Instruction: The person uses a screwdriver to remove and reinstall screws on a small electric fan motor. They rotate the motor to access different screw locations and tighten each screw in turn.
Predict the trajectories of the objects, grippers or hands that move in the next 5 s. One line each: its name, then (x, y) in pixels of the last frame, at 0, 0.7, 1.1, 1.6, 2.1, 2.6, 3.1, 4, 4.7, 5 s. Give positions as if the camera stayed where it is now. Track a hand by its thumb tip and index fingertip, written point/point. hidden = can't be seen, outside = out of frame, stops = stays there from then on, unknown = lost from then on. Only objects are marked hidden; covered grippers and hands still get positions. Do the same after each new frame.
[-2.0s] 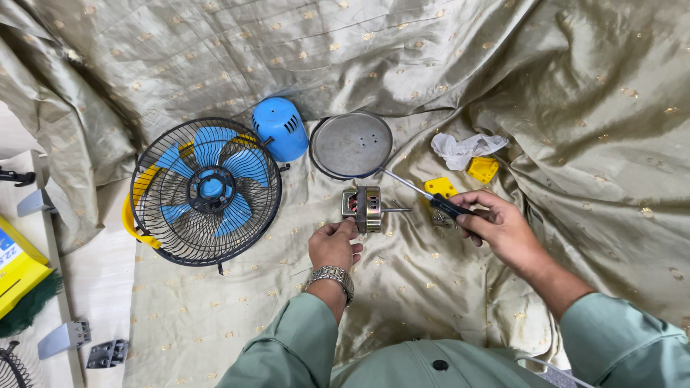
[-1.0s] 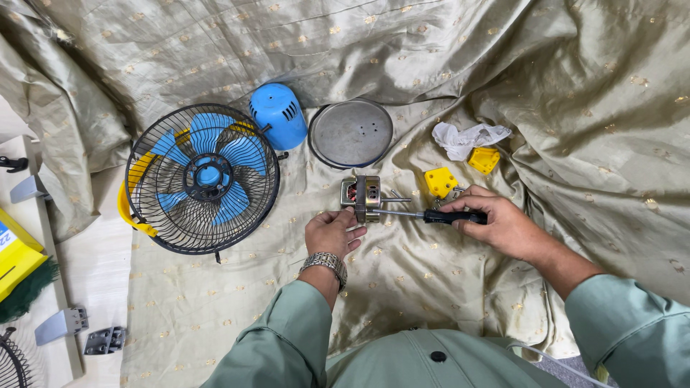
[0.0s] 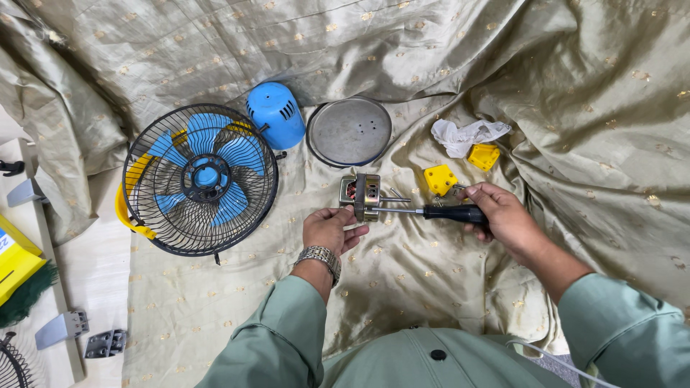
right hand: (470, 191)/(460, 198) (478, 205)/(469, 194) (475, 187)/(462, 189) (474, 181)/(464, 188) (473, 194)/(463, 183) (469, 185)/(458, 189) (474, 191)/(467, 183) (468, 180)/(457, 186) (475, 185)/(463, 169) (465, 180)/(453, 188)

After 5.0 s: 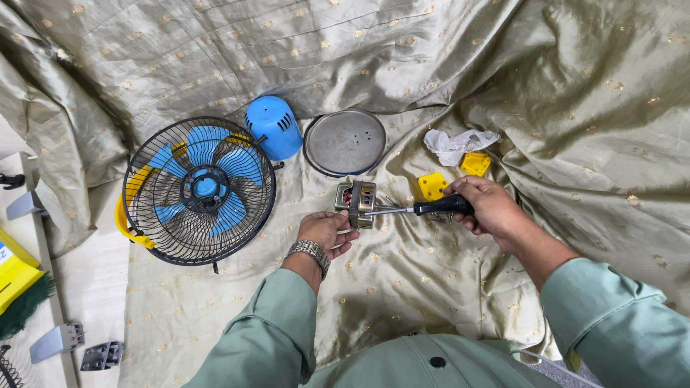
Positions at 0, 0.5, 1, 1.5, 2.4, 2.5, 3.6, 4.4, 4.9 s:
right hand: (457, 185)/(446, 193) (459, 191)/(448, 188) (461, 190)/(451, 186) (460, 188)/(453, 185) (472, 192)/(464, 173) (469, 190)/(461, 176) (466, 188)/(458, 189) (477, 195)/(465, 181) (467, 183)/(455, 197)

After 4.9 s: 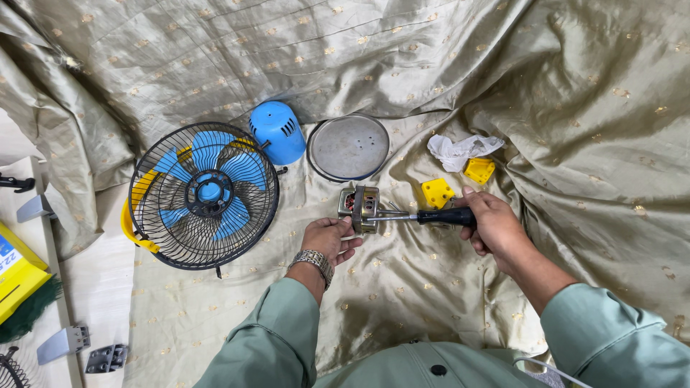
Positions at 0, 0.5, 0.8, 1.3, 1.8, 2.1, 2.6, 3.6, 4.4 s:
right hand: (469, 191)/(457, 205) (468, 195)/(462, 194) (480, 202)/(465, 191) (472, 200)/(460, 194) (467, 194)/(462, 193) (472, 203)/(467, 182) (477, 206)/(469, 180) (468, 201)/(459, 194) (469, 202)/(469, 170)

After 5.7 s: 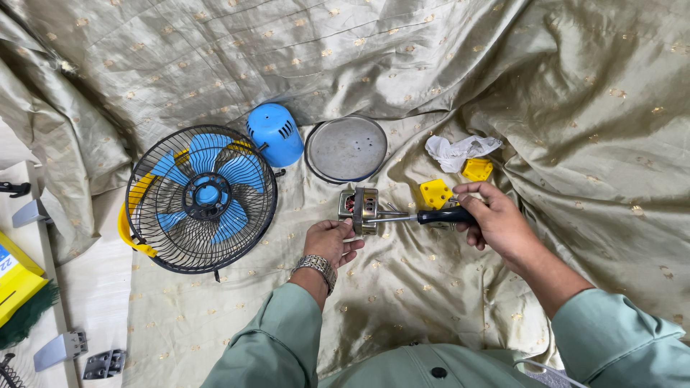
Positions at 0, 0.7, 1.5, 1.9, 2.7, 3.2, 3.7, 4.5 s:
right hand: (465, 199)/(456, 192) (467, 199)/(458, 194) (475, 199)/(466, 173) (472, 201)/(460, 189) (472, 208)/(462, 178) (470, 207)/(461, 179) (470, 194)/(455, 196) (477, 205)/(463, 177)

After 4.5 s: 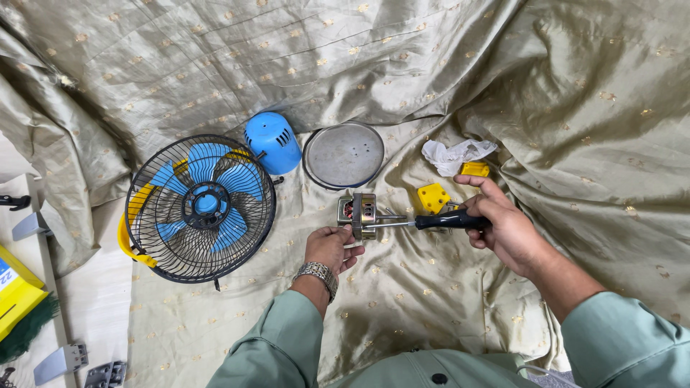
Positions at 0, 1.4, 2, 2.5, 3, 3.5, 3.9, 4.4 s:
right hand: (474, 209)/(459, 182) (465, 199)/(454, 191) (469, 203)/(457, 186) (469, 215)/(455, 194) (472, 219)/(461, 197) (470, 214)/(456, 208) (469, 209)/(456, 203) (474, 214)/(455, 199)

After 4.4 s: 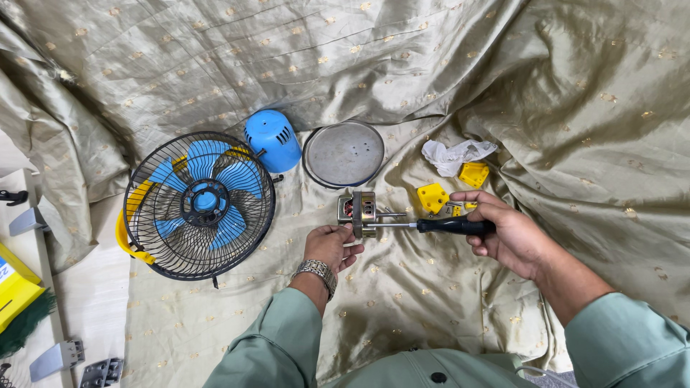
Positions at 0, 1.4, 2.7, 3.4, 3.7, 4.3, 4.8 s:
black-handled screwdriver: (424, 225) (423, 225) (424, 224) (425, 226) (424, 225) (425, 224) (432, 196)
left hand: (350, 225)/(349, 231) (349, 226)/(348, 232) (350, 225)/(349, 231) (350, 225)/(348, 231) (350, 226)/(348, 232) (351, 226)/(350, 232) (358, 193)/(339, 182)
right hand: (474, 214)/(454, 199) (463, 210)/(455, 189) (465, 209)/(452, 201) (465, 209)/(454, 206) (462, 223)/(453, 204) (461, 216)/(449, 200) (461, 211)/(452, 201)

